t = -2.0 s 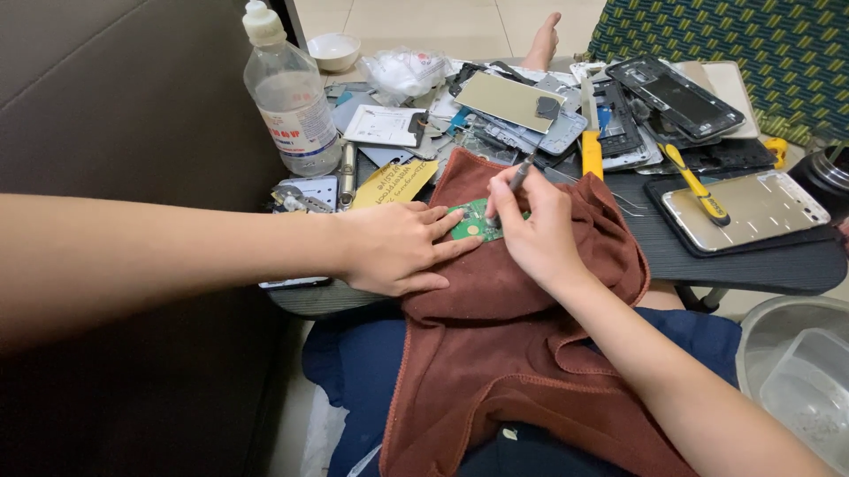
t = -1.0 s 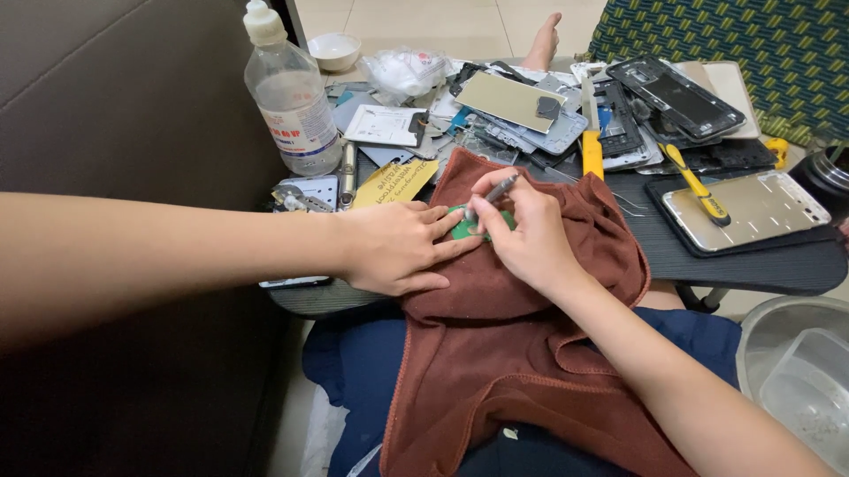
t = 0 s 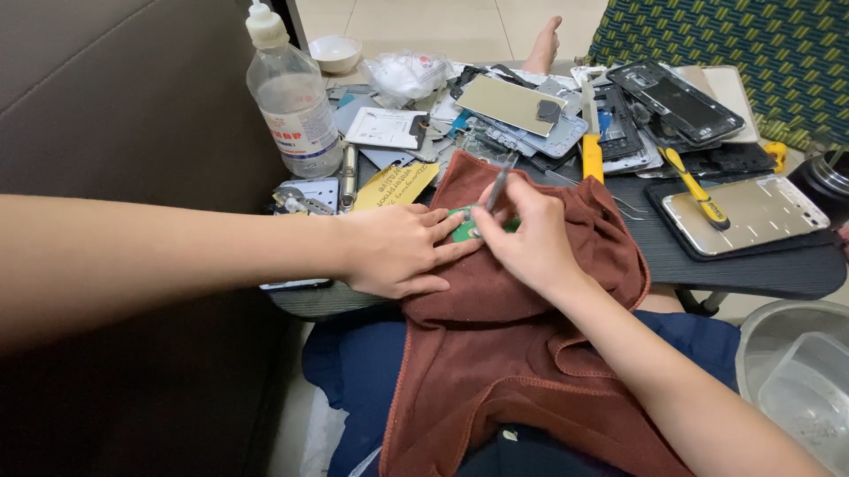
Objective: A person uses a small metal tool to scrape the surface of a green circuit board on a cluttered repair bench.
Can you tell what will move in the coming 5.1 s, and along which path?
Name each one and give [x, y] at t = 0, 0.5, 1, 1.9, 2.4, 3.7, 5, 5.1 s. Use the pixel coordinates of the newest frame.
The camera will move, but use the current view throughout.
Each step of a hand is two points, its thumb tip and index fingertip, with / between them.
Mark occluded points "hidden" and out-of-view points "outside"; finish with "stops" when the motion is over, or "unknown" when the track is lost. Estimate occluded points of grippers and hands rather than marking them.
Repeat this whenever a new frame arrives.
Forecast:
small gray metal screwdriver: [496, 191] [498, 191] [512, 184] [491, 201] [511, 185] [508, 187] stops
right hand: [474, 212]/[479, 201] [472, 206]/[474, 209] [489, 193]/[485, 202] [469, 209]/[468, 220] [487, 193]/[484, 207] [485, 195]/[482, 207] [471, 205]/[468, 218] [479, 201]/[476, 210]

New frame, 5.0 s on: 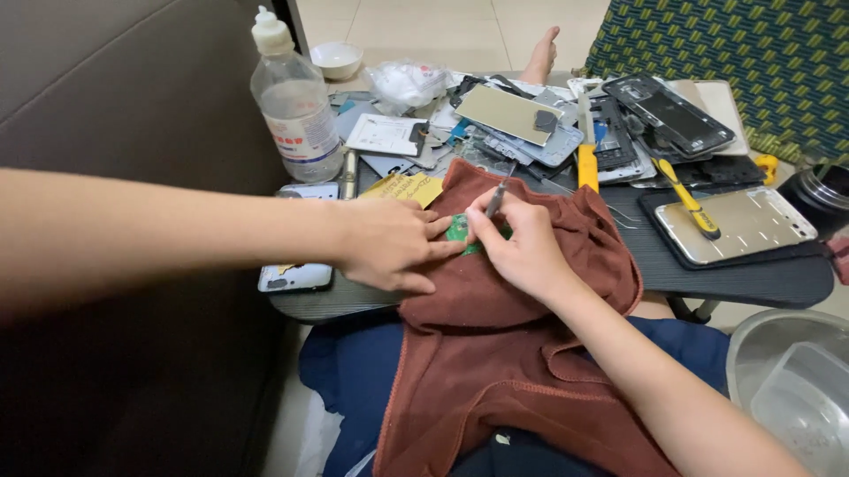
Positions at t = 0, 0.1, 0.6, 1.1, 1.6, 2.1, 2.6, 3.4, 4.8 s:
small gray metal screwdriver: [495, 201] [500, 199] [512, 194] [504, 198] [508, 194] [512, 191] [497, 198] [499, 199] [508, 194]
left hand: [429, 290]/[456, 241] [428, 292]/[458, 244] [425, 291]/[456, 244] [395, 297]/[446, 247] [423, 262]/[454, 212] [429, 296]/[457, 242] [429, 298]/[457, 243] [428, 298]/[456, 245] [415, 270]/[449, 239]
right hand: [468, 212]/[465, 225] [476, 208]/[473, 217] [488, 203]/[486, 214] [482, 206]/[479, 221] [486, 202]/[483, 214] [489, 201]/[482, 212] [474, 209]/[470, 223] [476, 208]/[471, 220] [486, 204]/[481, 212]

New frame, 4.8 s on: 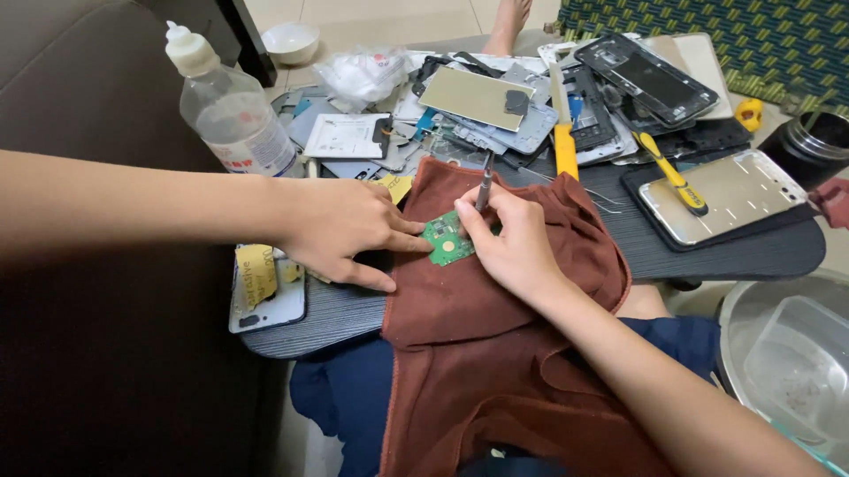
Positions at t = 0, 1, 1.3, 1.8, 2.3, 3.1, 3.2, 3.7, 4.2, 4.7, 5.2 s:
small gray metal screwdriver: [484, 192] [483, 205] [485, 205] [494, 200] [483, 207] [467, 213] [480, 203] [490, 196] [467, 208] [461, 222] [463, 220]
left hand: [391, 287]/[425, 245] [391, 319]/[418, 255] [374, 322]/[400, 258] [411, 309]/[424, 250] [397, 339]/[428, 272] [412, 322]/[439, 253] [413, 323]/[440, 254] [408, 325]/[442, 257] [413, 329]/[449, 257] [409, 325]/[447, 258] [408, 325]/[448, 258]
right hand: [462, 204]/[457, 213] [450, 209]/[447, 229] [453, 210]/[447, 235] [467, 204]/[459, 213] [455, 210]/[452, 223] [444, 221]/[445, 233] [451, 214]/[451, 222] [462, 202]/[458, 220] [435, 221]/[431, 226] [433, 229]/[435, 241] [435, 226]/[435, 235]

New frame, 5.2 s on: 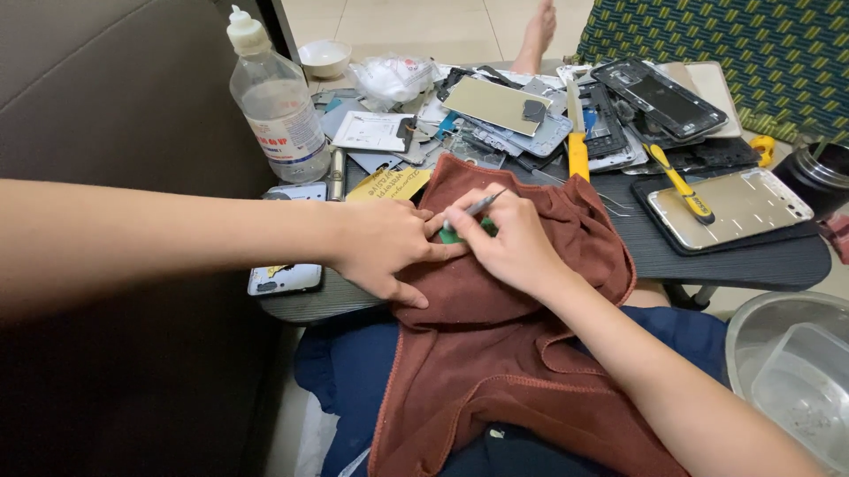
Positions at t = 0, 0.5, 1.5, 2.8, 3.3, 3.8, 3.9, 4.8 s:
small gray metal screwdriver: [478, 207] [479, 207] [479, 206] [502, 188] [493, 197] [486, 201] [499, 193] [504, 190]
right hand: [451, 211]/[451, 221] [455, 212]/[452, 222] [450, 210]/[449, 230] [482, 190]/[483, 221] [468, 200]/[472, 230] [458, 199]/[457, 227] [472, 189]/[469, 222] [481, 185]/[477, 219]

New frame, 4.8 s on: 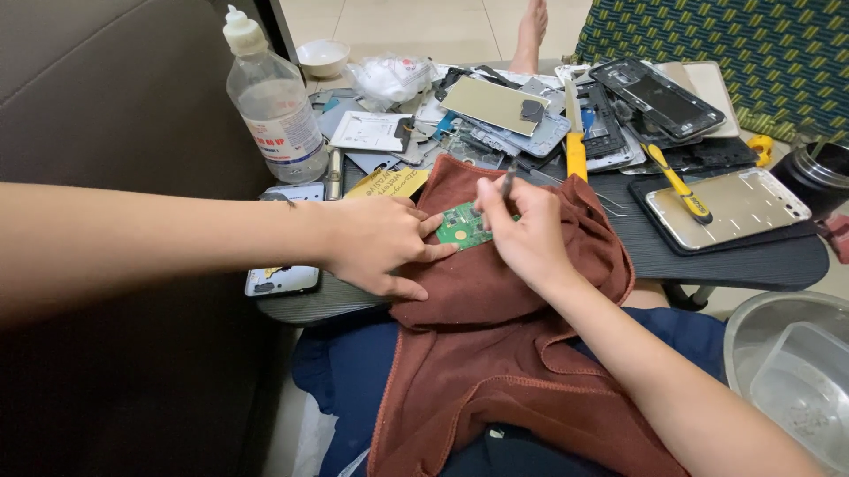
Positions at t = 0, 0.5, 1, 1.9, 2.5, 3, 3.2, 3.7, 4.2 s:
small gray metal screwdriver: [504, 188] [501, 189] [484, 203] [487, 202] [500, 199] [513, 191] [497, 202] [507, 196] [514, 195]
left hand: [421, 297]/[446, 248] [460, 271]/[460, 259] [435, 290]/[467, 252] [428, 296]/[460, 244] stops
right hand: [481, 183]/[477, 218] [481, 186]/[477, 219] [454, 204]/[467, 240] [460, 197]/[468, 230] [477, 191]/[473, 224] [489, 183]/[483, 215] [465, 194]/[470, 233] [476, 184]/[472, 218] [481, 184]/[478, 216]

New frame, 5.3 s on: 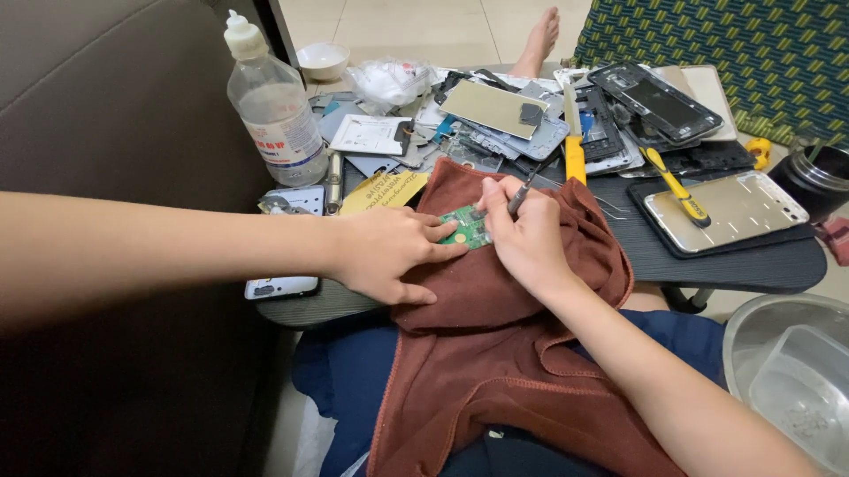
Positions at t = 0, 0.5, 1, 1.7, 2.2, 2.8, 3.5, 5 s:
small gray metal screwdriver: [517, 199] [509, 208] [499, 216] [500, 214] [501, 211] [505, 213] [488, 195] [514, 188]
left hand: [427, 298]/[459, 247] [428, 298]/[460, 246] [427, 299]/[461, 246] [388, 305]/[431, 245] [390, 307]/[430, 240] [419, 293]/[455, 235] [425, 304]/[458, 254] [464, 254]/[459, 217]
right hand: [486, 183]/[477, 214] [476, 189]/[469, 221] [461, 200]/[465, 235] [464, 197]/[464, 231] [466, 196]/[464, 231] [473, 194]/[467, 217] [466, 200]/[467, 215] [492, 184]/[486, 206]

